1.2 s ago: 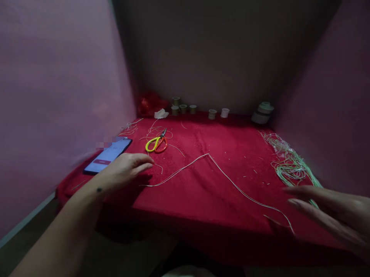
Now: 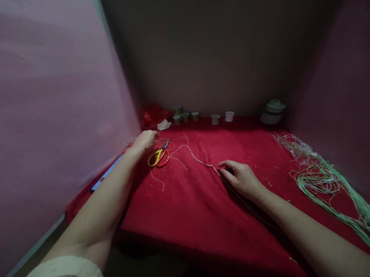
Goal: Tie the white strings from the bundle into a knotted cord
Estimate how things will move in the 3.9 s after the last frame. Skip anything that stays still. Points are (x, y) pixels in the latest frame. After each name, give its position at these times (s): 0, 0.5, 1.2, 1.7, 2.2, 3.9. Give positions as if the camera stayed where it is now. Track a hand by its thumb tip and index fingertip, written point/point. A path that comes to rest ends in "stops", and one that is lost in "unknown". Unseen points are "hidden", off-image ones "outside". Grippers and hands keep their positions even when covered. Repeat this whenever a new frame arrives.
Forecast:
left hand: (156, 140)/(160, 139) (163, 147)/(165, 147) (167, 147)/(166, 149) (162, 146)/(164, 146) (168, 143)/(168, 143) (141, 172)/(140, 172)

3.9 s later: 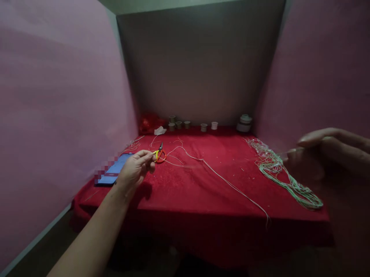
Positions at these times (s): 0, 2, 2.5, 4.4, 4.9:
thin beige thread: (199, 167) (222, 166) (212, 128) (200, 115) (209, 120)
left hand: (155, 156)/(153, 157) (224, 157)/(226, 162) (207, 116)/(211, 117) unknown

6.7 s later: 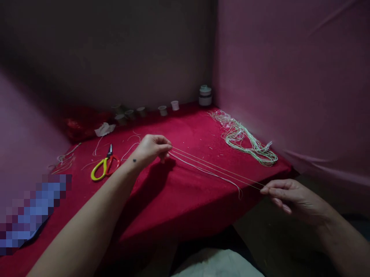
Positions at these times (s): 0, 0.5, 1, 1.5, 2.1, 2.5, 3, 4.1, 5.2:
thin beige thread: (217, 167) (218, 169) (220, 170) (213, 167) (213, 166) (212, 164) (213, 164) (208, 167) (184, 156)
left hand: (174, 147)/(173, 147) (175, 150)/(175, 151) (175, 153)/(174, 157) (169, 149)/(165, 150) (171, 149)/(167, 150) (169, 146)/(165, 146) (166, 146)/(164, 146) (170, 146)/(168, 148) (166, 141)/(167, 142)
right hand: (266, 189)/(261, 193) (263, 191)/(258, 194) (265, 189)/(259, 191) (259, 190)/(253, 191) (261, 189)/(253, 190) (259, 190)/(252, 192) (259, 190)/(254, 192) (220, 159)/(213, 151) (170, 141)/(170, 146)

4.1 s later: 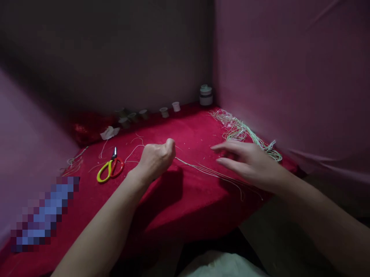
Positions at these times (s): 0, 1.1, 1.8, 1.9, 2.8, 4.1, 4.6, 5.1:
thin beige thread: (208, 168) (184, 157) (189, 162) (189, 162) (188, 162) (169, 148) (168, 148) (180, 144)
left hand: (169, 148)/(168, 150) (166, 143)/(167, 144) (169, 144)/(169, 147) (168, 143)/(168, 147) (170, 143)/(169, 147) (165, 145)/(166, 149) (159, 142)/(159, 145) (149, 147)/(154, 145)
right hand: (218, 161)/(211, 152) (170, 143)/(169, 148) (170, 146)/(168, 152) (170, 146)/(168, 152) (170, 147)/(171, 153) (168, 147)/(172, 146) (170, 148)/(175, 151) (176, 143)/(181, 143)

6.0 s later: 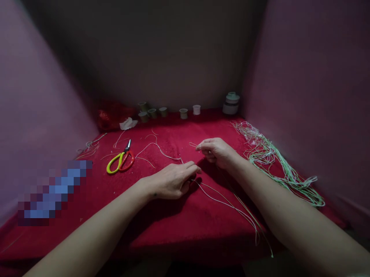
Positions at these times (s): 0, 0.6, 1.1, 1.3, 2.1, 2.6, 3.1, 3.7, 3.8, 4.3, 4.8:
thin beige thread: (228, 185) (228, 184) (187, 166) (180, 166) (226, 191) (230, 197) (226, 193) (231, 200) stops
left hand: (189, 181)/(198, 178) (189, 187)/(194, 186) (181, 213)/(190, 219) (184, 222)/(195, 224) (178, 164)/(175, 168) (175, 162)/(174, 163) (174, 161)/(171, 162) (175, 160)/(174, 160) (175, 159)/(175, 159) (178, 159)/(174, 154) (178, 159)/(175, 154)
right hand: (197, 149)/(202, 150) (196, 152)/(202, 153) (189, 168)/(192, 169) (183, 167)/(186, 168) (183, 164)/(187, 166) (183, 164)/(187, 166) (186, 162)/(193, 163) stops

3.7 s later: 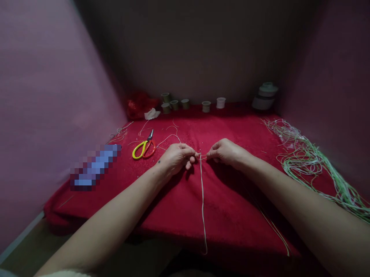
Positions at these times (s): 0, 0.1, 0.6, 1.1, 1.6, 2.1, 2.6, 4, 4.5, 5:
white knotted cord: (201, 158) (201, 158) (201, 160) (201, 161) (202, 164) (204, 163) (205, 165) (200, 161) stops
thin beige thread: (257, 208) (258, 208) (259, 208) (258, 209) (259, 210) (262, 212) (263, 215) (205, 157) (202, 156) (220, 187)
left hand: (196, 153)/(195, 154) (196, 153)/(196, 152) (199, 153)/(196, 148) (200, 153)/(196, 147) (206, 155)/(201, 149) (205, 159)/(207, 146) (205, 158)/(210, 145) (202, 154)/(198, 141) (201, 155)/(198, 141) (201, 157)/(201, 143)
right hand: (206, 155)/(213, 160) (206, 155)/(213, 160) (206, 155)/(214, 160) (206, 155)/(214, 160) (207, 156)/(214, 160) (209, 157)/(215, 161) (209, 156)/(215, 161) (210, 151)/(206, 147) (206, 156)/(204, 157) (220, 145)/(222, 147)

